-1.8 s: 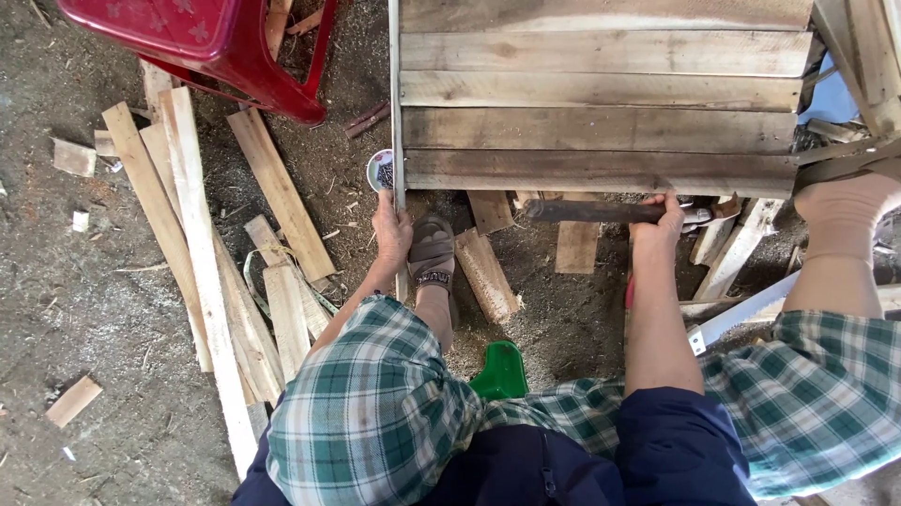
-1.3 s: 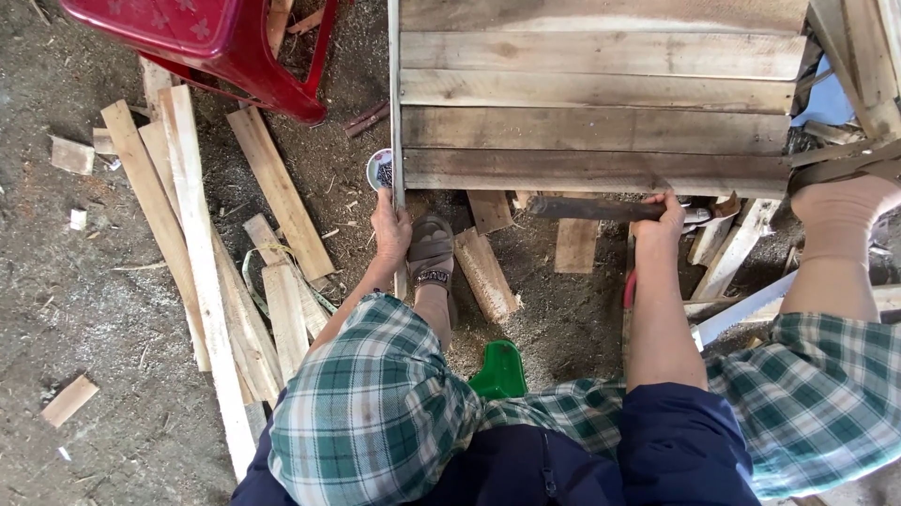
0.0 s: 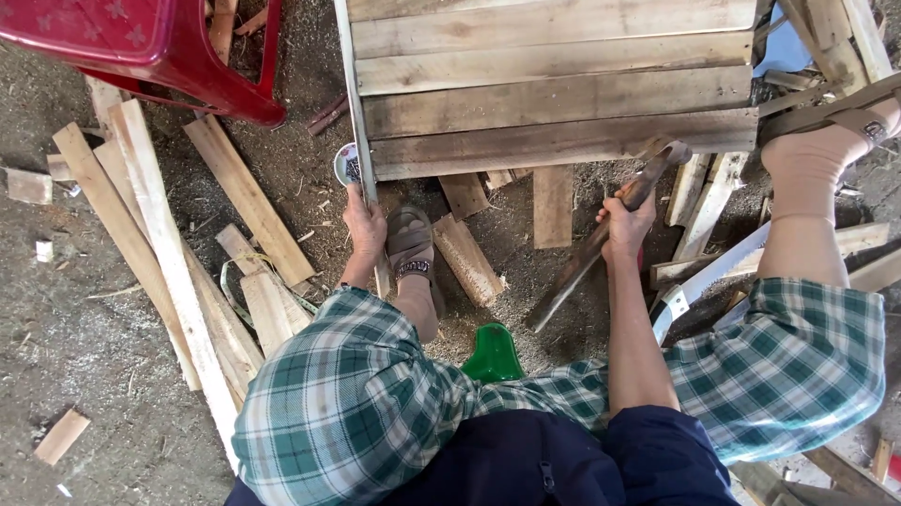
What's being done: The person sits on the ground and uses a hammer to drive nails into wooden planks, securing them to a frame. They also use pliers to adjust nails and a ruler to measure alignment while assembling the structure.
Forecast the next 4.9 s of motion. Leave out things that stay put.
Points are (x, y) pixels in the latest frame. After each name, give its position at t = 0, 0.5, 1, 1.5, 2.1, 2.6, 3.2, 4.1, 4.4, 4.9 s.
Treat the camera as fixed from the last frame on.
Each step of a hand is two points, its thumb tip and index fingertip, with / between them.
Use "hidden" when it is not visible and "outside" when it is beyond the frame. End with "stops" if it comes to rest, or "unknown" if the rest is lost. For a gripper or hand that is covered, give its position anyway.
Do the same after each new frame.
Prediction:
long wooden-handled claw hammer: (608, 229) (614, 234) (630, 236) (620, 253) (603, 240) (638, 196) (651, 202) (675, 180) stops
long pale wooden slat: (360, 134) (285, 109) (300, 143) stops
dark weathered wooden plank: (563, 145) (563, 145) (563, 145) (550, 148) stops
left hand: (371, 205)/(367, 190) (314, 217)/(308, 201) (371, 94)/(367, 86) (542, 162)/(546, 146) (545, 160)/(544, 156) (539, 163)/(536, 157) (539, 159)/(534, 146) stops
right hand: (607, 199)/(626, 187) (622, 205)/(638, 191) (639, 200)/(653, 182) (616, 213)/(623, 200) (598, 170)/(588, 171) (597, 134)/(588, 144) (591, 130)/(587, 141) (583, 125)/(585, 129) (579, 122)/(579, 131) (574, 124)/(580, 135)

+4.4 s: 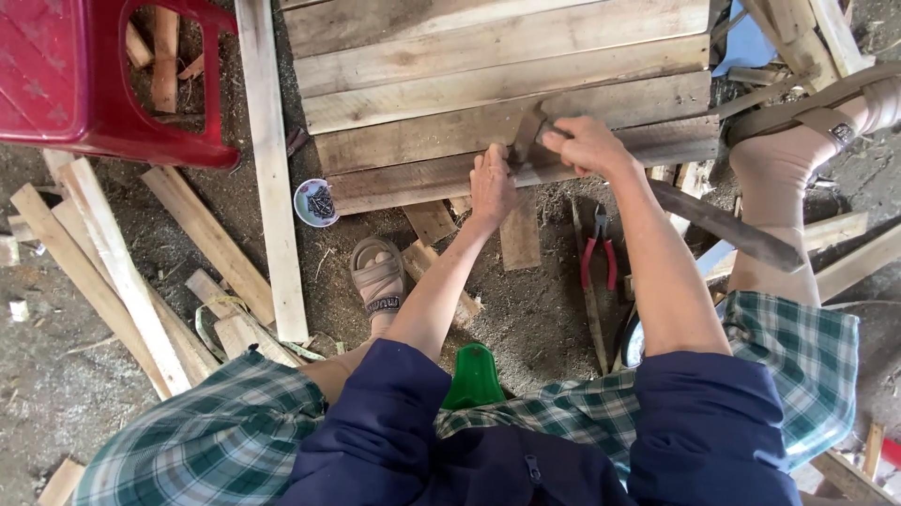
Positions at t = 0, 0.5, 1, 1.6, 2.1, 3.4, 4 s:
long wooden-handled claw hammer: (655, 191) (653, 198) (650, 209) (646, 198) (647, 201) (592, 259) (587, 272)
left hand: (511, 177)/(508, 156) (514, 176)/(508, 155) (513, 176)/(515, 166) (501, 178)/(507, 160) (500, 180)/(494, 155) (480, 191)/(464, 147) (478, 200)/(469, 170)
right hand: (551, 135)/(553, 143) (545, 139)/(554, 147) (574, 133)/(572, 146) (565, 127)/(560, 145) (553, 140)/(557, 162) (563, 175)/(564, 188) (556, 199)/(566, 201)

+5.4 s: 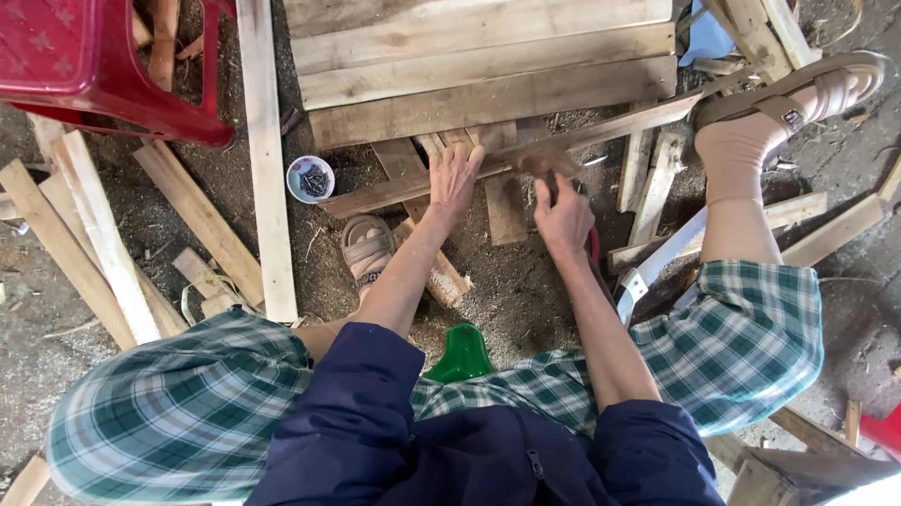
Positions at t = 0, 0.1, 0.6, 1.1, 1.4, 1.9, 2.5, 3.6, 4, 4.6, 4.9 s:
long wooden-handled claw hammer: (580, 245) (580, 245) (561, 259) (558, 268) (562, 257) (565, 272) (606, 285) (575, 270) (594, 257) (664, 242) (629, 267)
dark weathered wooden plank: (507, 159) (508, 161) (508, 158) (503, 156) (500, 151) (572, 63) (633, 93) (518, 164) (482, 206) (454, 251) (446, 244)
left hand: (465, 169)/(473, 162) (466, 169)/(474, 161) (464, 173)/(474, 159) (465, 176)/(468, 159) (463, 167)/(468, 153) (509, 136)/(497, 133) (549, 165)/(556, 158) (522, 123)/(551, 120) (519, 127)/(560, 159) (541, 173)/(568, 197) (527, 159)/(554, 188)
right hand: (533, 186)/(546, 181) (541, 181)/(553, 176) (539, 200)/(546, 205) (546, 210)/(542, 222) (542, 210)/(553, 202) (562, 225)/(572, 217) (606, 145)/(609, 142) (568, 250)/(588, 240) (583, 229)/(596, 219) (635, 201)/(650, 187) (597, 219)/(611, 218)

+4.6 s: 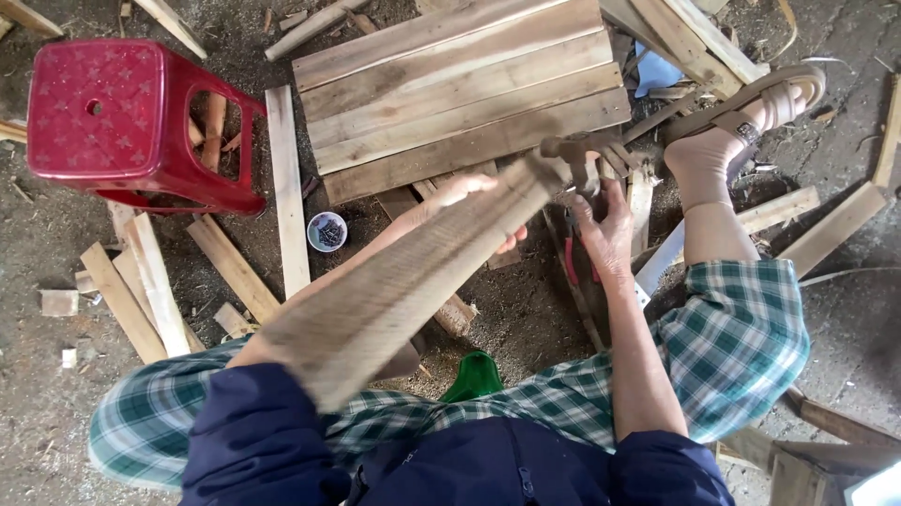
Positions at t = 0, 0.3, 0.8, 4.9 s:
long wooden-handled claw hammer: (601, 225) (574, 250) (567, 228) (552, 202)
dark weathered wooden plank: (429, 257) (420, 249) (395, 166) hidden
left hand: (496, 183)/(525, 203) (480, 171)/(510, 196) (390, 115)/(419, 86) unknown
right hand: (578, 198)/(590, 186) (547, 216)/(559, 214) (540, 218)/(552, 206) (536, 175)/(550, 145)

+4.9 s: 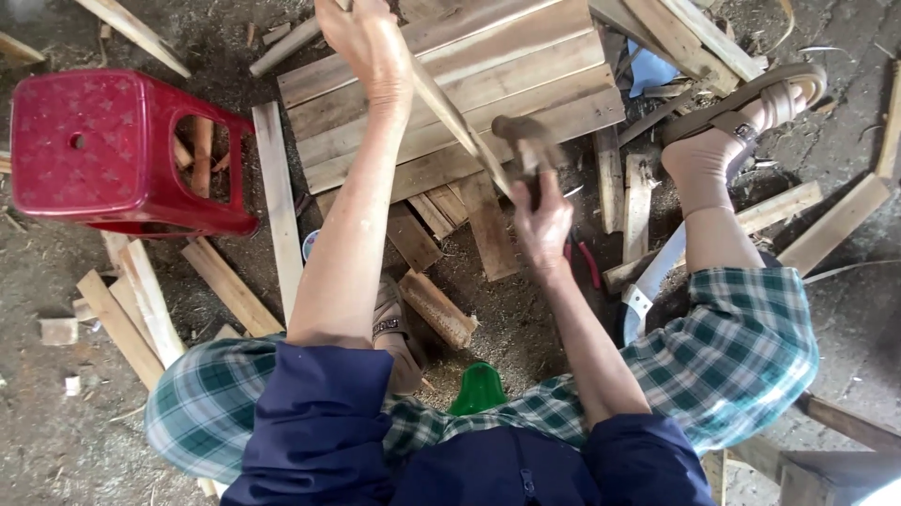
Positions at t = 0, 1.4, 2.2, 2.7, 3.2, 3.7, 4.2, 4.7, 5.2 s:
long wooden-handled claw hammer: (541, 211) (637, 131) (655, 144) (639, 125) (593, 125) (653, 135) (652, 141) (666, 145) (576, 123)
dark weathered wooden plank: hidden (458, 92) (438, 109) (435, 111) (441, 118) (431, 116) (428, 115) (437, 116) (490, 103)
right hand: (522, 181)/(534, 151) (559, 195)/(572, 200) (571, 165)/(587, 173) (551, 176)/(562, 176) (537, 186)/(548, 193) (555, 179)/(573, 186) (552, 188)/(564, 192) (568, 178)/(587, 181) (544, 151)/(555, 169)

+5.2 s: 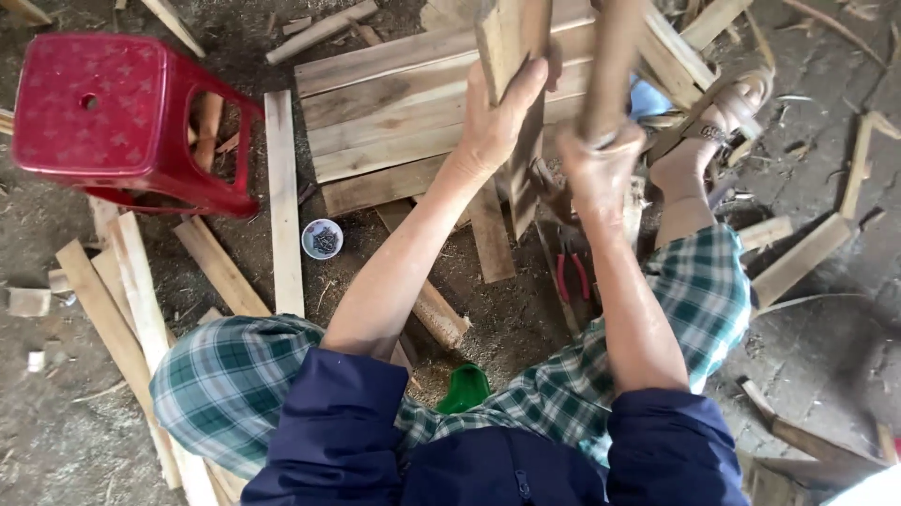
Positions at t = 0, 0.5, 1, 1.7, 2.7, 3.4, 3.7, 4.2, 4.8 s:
long wooden-handled claw hammer: (602, 105) (714, 160) (657, 135) (600, 153) (478, 274) (483, 295) stops
dark weathered wooden plank: (521, 91) (434, 175) (453, 195) (465, 188) (465, 188) (457, 190) (476, 198) (490, 198) (493, 195)
left hand: (543, 66)/(553, 38) (295, 149)/(312, 116) (332, 196)/(347, 206) (502, 200)/(506, 195) (305, 232)/(309, 229) (312, 211)/(305, 205) (320, 219)/(312, 208) (326, 224)/(325, 217) (332, 221)/(330, 211)
right hand: (569, 133)/(577, 150) (704, 157)/(719, 163) (680, 143)/(683, 157) (620, 141)/(624, 156) (499, 301)/(503, 289) (523, 296)/(526, 284) (538, 195)/(538, 206) (552, 187)/(550, 189) (552, 187)/(557, 184)

